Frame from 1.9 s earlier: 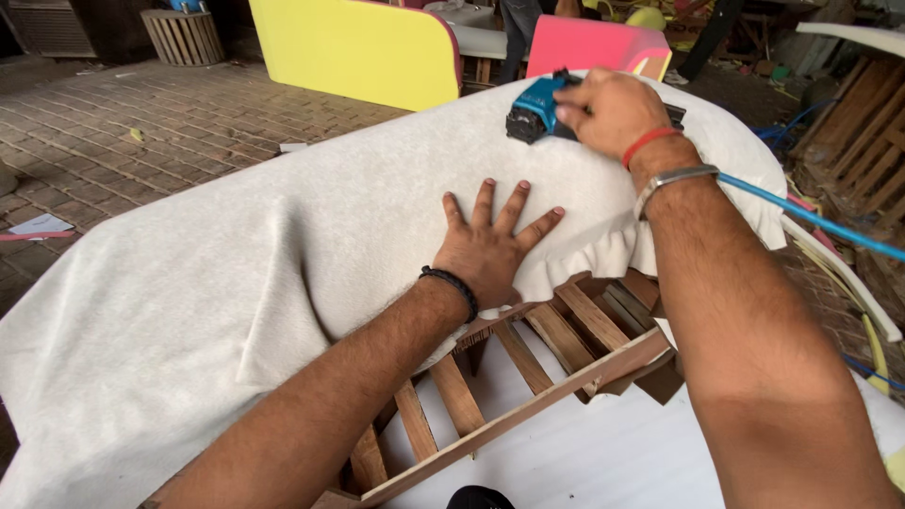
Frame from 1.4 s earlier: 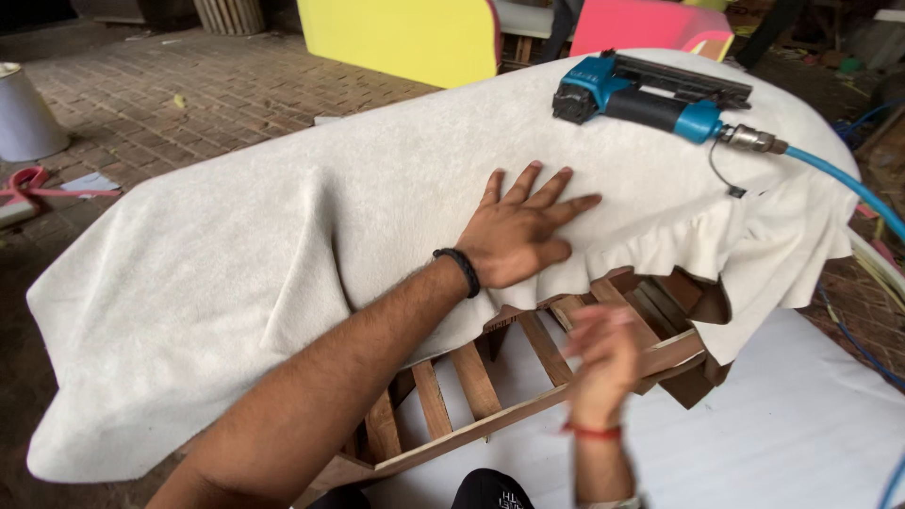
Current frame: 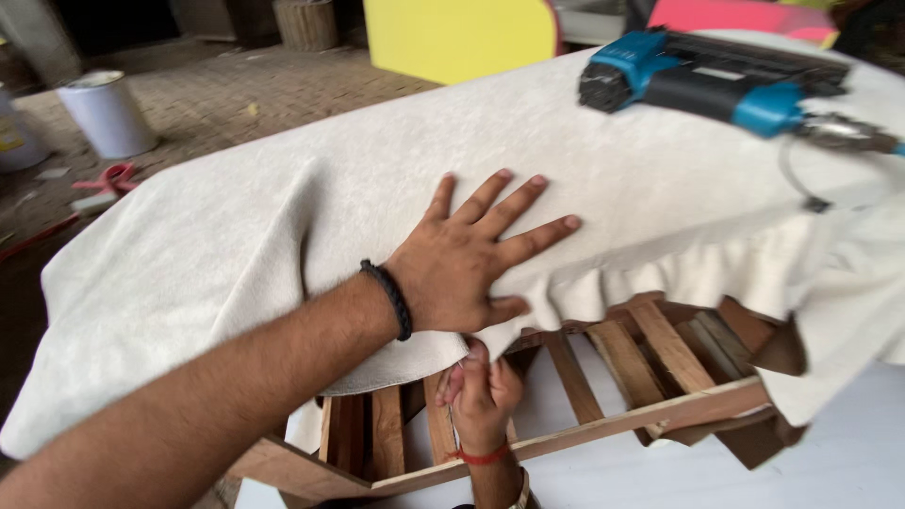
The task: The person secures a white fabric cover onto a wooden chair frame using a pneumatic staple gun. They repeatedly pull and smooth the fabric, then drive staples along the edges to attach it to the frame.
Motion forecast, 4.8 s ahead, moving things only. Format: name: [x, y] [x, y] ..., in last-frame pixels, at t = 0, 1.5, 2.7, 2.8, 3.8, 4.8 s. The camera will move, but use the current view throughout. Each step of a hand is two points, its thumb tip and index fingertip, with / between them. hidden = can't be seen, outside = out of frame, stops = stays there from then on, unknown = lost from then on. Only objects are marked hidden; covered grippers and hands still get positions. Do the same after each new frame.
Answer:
blue pneumatic staple gun: [700, 82] [604, 396] [596, 103] stops
white fabric cover: [438, 205] [456, 231] [440, 216] [433, 211] [426, 202] [420, 195]
left hand: [528, 313]/[575, 222] [538, 344]/[591, 234] [498, 253]/[493, 189] [488, 249]/[486, 190] [471, 265]/[468, 196] [536, 264]/[566, 194]
right hand: [474, 350]/[457, 369] [579, 423]/[586, 406] [580, 132]/[594, 86] [607, 215]/[601, 218] [465, 305]/[450, 311] [471, 342]/[448, 339]

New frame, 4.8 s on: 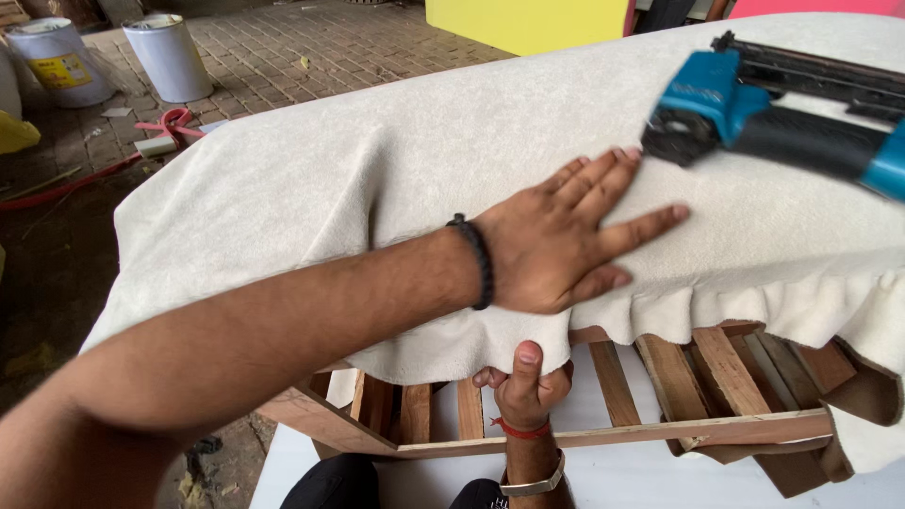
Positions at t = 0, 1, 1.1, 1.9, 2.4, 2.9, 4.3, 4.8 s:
blue pneumatic staple gun: [792, 116] [621, 359] [587, 360] [592, 393] [603, 449] [624, 409] [592, 407] [539, 411]
white fabric cover: [495, 184] [527, 199] [513, 197] [506, 197] [523, 198] [526, 193] [513, 186] [512, 185]
left hand: [620, 278]/[668, 204] [561, 352]/[574, 344] [557, 351]/[570, 341] [555, 353]/[567, 347] [561, 340]/[576, 335] [563, 352]/[572, 336] [538, 331]/[541, 364] [532, 324]/[535, 358]
right hand: [530, 348]/[502, 338] [592, 333]/[603, 317] [552, 330]/[581, 327] [556, 414]/[601, 377] [580, 427]/[612, 406] [588, 410]/[603, 413] [561, 414]/[578, 416] [537, 417]/[555, 423]

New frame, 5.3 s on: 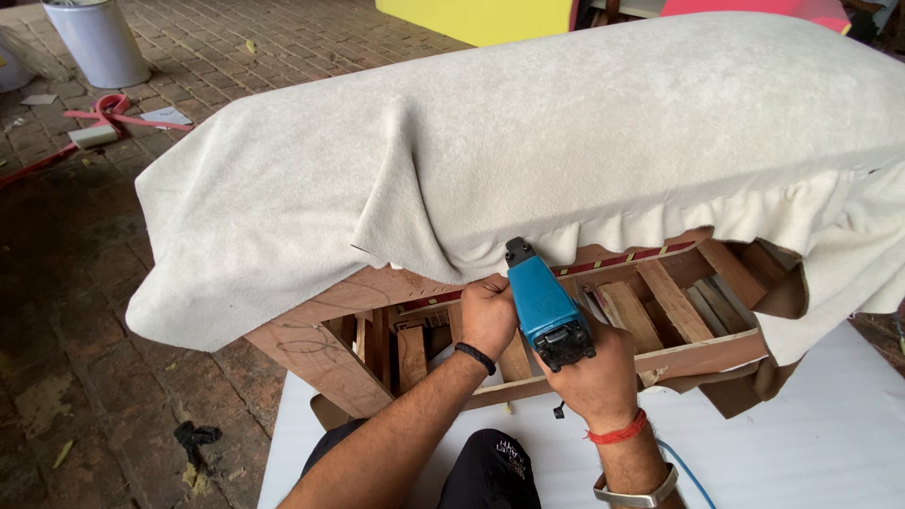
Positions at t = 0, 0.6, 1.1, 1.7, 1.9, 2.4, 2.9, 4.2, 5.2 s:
blue pneumatic staple gun: [546, 307] [722, 56] [750, 67] [780, 75] stops
white fabric cover: [509, 148] [520, 134] [526, 199] [539, 205] [533, 211] [552, 232] [549, 247] [458, 254] [422, 239]
left hand: [520, 279]/[525, 301] [608, 214]/[611, 165] [504, 83]/[492, 100] [517, 128]/[541, 115] [499, 123]/[517, 117] [382, 157]/[385, 176] [313, 178]/[330, 186] [268, 273]/[268, 272] [327, 399]/[362, 403]
right hand: [533, 333]/[551, 323] [688, 125]/[718, 41] [715, 148]/[748, 75] [675, 210]/[704, 176] [648, 219]/[682, 186] [626, 236]/[624, 237] [611, 249]/[619, 226] [308, 206]/[325, 193] [393, 329]/[403, 293]

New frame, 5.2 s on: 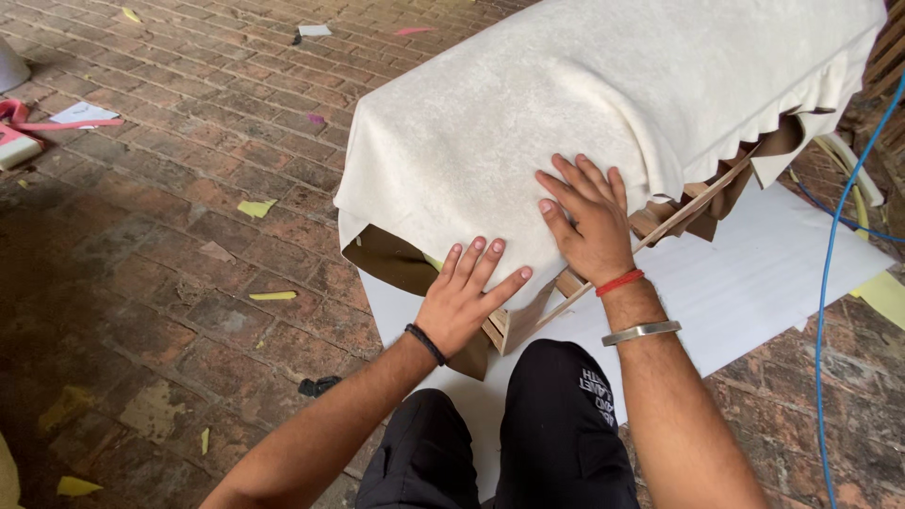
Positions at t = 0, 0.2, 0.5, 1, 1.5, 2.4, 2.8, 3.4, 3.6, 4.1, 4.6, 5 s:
white fabric cover: [594, 113] [601, 114] [604, 102] [621, 108] [581, 108] [583, 96] [600, 103] [607, 96] [606, 96] [606, 116] [592, 98] [585, 104]
left hand: [479, 286]/[530, 268] [478, 284]/[519, 266] [447, 285]/[493, 264] [467, 311]/[469, 301] [456, 333]/[467, 264] [491, 289]/[491, 276] [501, 270]/[505, 250] [495, 345]/[495, 339] [491, 341]/[487, 337] [496, 335]/[500, 332] [500, 349]/[501, 349] [516, 365]/[500, 372]
right hand: [544, 205]/[539, 177] [555, 224]/[577, 187] [596, 218]/[572, 205] [565, 195]/[535, 194] [543, 228]/[540, 219] [583, 250]/[551, 253] [493, 269]/[543, 216] [487, 292]/[500, 259] [496, 298]/[509, 263] [532, 298]/[542, 280] [528, 304]/[533, 302] [521, 339]/[535, 333]

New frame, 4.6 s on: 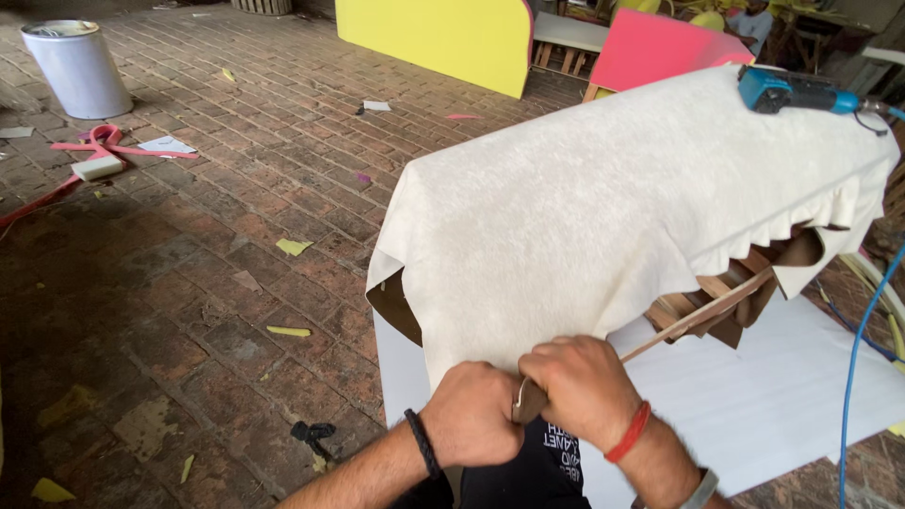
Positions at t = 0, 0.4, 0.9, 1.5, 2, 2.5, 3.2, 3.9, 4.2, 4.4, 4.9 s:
blue pneumatic staple gun: [795, 91] [795, 91] [795, 91] [795, 91] [795, 91] [795, 91] [795, 91] [647, 123] [642, 158] [645, 284] [553, 382]
white fabric cover: [615, 205] [610, 208] [604, 215] [598, 223] [596, 227] [602, 234] [624, 205] [619, 194] [584, 205] [586, 212] [588, 218]
left hand: [505, 426]/[506, 426] [519, 447]/[502, 452] [438, 122]/[440, 130] [574, 312]/[606, 273] [559, 365]/[581, 301] [554, 359]/[592, 318] [527, 362]/[575, 319] [502, 352]/[551, 307] [498, 345]/[549, 305] [499, 347]/[552, 305] [493, 356]/[557, 302]
right hand: [538, 385]/[543, 383] [527, 420]/[542, 417] unknown

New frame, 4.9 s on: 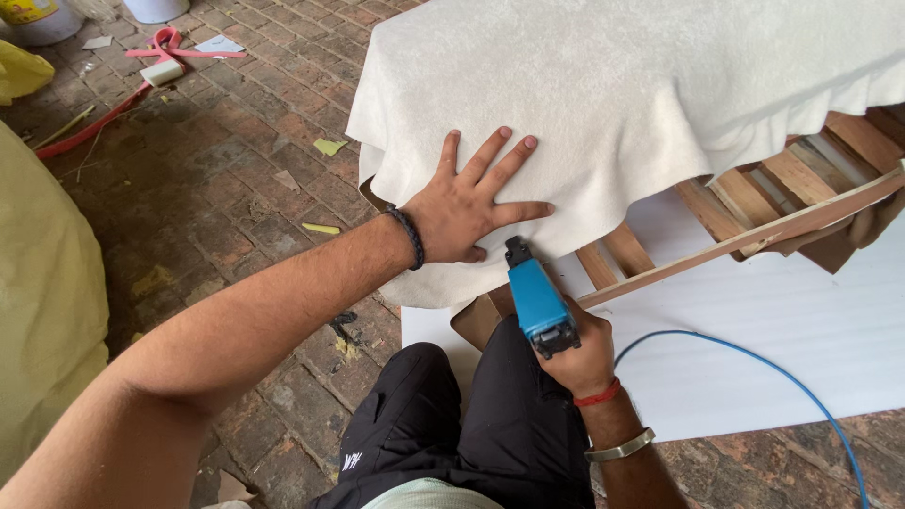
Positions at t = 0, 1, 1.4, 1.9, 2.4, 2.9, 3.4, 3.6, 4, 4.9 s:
blue pneumatic staple gun: [539, 301] outside outside outside outside outside outside outside outside [805, 163]
white fabric cover: [608, 92] [638, 74] [681, 58] [708, 59] [687, 81] [657, 87] [638, 69] [635, 65] [601, 69] [669, 47]
left hand: [478, 268]/[554, 208] [465, 256]/[550, 209] [500, 272]/[555, 197] [610, 208]/[631, 129] [600, 233]/[630, 211] [633, 198]/[651, 189] [652, 185]/[711, 102] [644, 195]/[711, 93] [637, 174]/[696, 78] [641, 176]/[702, 83]
right hand: [527, 321]/[537, 296] [704, 81]/outside [665, 21]/outside [695, 202]/[659, 189] [702, 165]/[654, 189] [661, 221]/[628, 222] [649, 221]/[612, 224] [646, 199]/[625, 182] [662, 176]/[652, 181] [740, 202]/[797, 169]

